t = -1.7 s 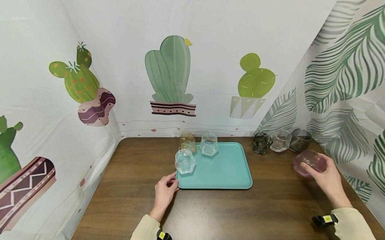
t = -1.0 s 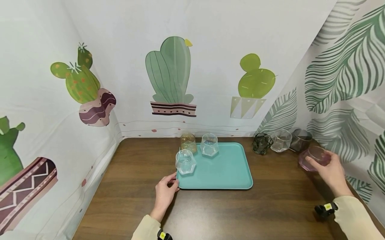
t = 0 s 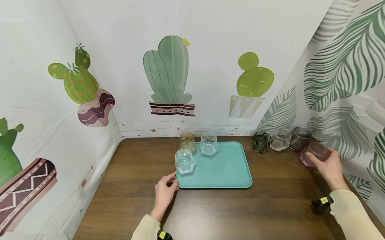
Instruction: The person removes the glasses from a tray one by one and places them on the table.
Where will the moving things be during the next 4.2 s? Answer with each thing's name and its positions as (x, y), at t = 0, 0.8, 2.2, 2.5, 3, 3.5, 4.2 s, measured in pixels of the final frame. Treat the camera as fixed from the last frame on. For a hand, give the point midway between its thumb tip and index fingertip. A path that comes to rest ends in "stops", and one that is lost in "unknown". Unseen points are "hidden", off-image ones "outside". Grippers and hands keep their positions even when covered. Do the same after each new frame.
right hand: (321, 152) (324, 154) (300, 155) (286, 154) (265, 153) (247, 149) (229, 145)

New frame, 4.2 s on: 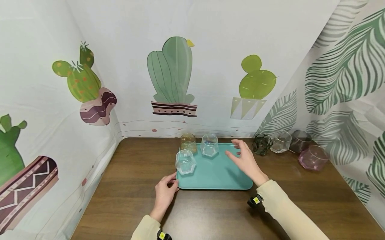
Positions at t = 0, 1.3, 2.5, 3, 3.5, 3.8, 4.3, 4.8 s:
iridescent clear glass: (209, 145) (210, 145) (215, 151) (221, 155) (229, 161) (237, 163) (252, 165) (266, 166)
right hand: (230, 147) (211, 141) (214, 147) (221, 151) (230, 156) (239, 159) (254, 161) (269, 163)

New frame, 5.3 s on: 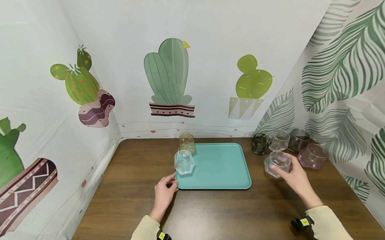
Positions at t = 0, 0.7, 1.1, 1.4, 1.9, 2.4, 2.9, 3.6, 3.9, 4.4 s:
iridescent clear glass: (277, 164) (288, 159) stops
right hand: (280, 161) (292, 156) (293, 155) (293, 154) (294, 153) (296, 153) (300, 149) (278, 150) (262, 150) (237, 153)

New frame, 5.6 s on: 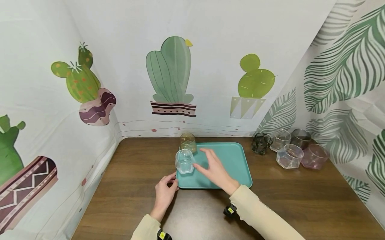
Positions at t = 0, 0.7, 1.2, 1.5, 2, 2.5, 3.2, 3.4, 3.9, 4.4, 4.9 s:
clear hexagonal glass: (185, 161) (185, 161) (185, 161) (185, 161) (192, 164) (205, 168) (229, 166) (236, 165) (251, 161) (264, 160) (267, 159)
right hand: (197, 157) (189, 159) (185, 158) (186, 158) (191, 161) (205, 164) (232, 163) (239, 161) (255, 158) (270, 156) (273, 157)

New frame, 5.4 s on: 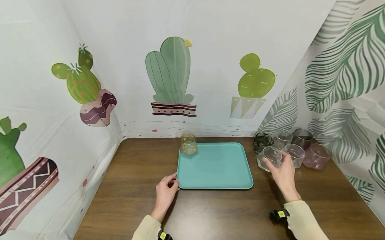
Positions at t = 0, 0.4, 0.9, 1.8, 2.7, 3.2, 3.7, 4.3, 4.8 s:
right hand: (275, 156) (274, 156) (275, 155) (254, 143) (210, 142) (196, 142) (190, 141) (190, 141) (193, 144)

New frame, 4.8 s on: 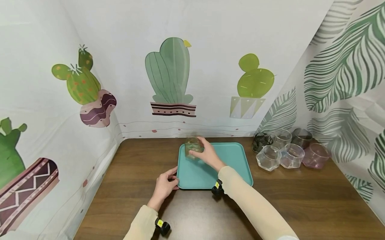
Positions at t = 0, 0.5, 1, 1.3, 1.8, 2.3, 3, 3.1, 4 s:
amber glass: (193, 148) (197, 152) (205, 157) (209, 160) (218, 164) (233, 170) (255, 177) (260, 178) (278, 179)
right hand: (193, 144) (197, 149) (204, 154) (209, 157) (218, 161) (234, 167) (260, 175) (264, 175) (284, 177)

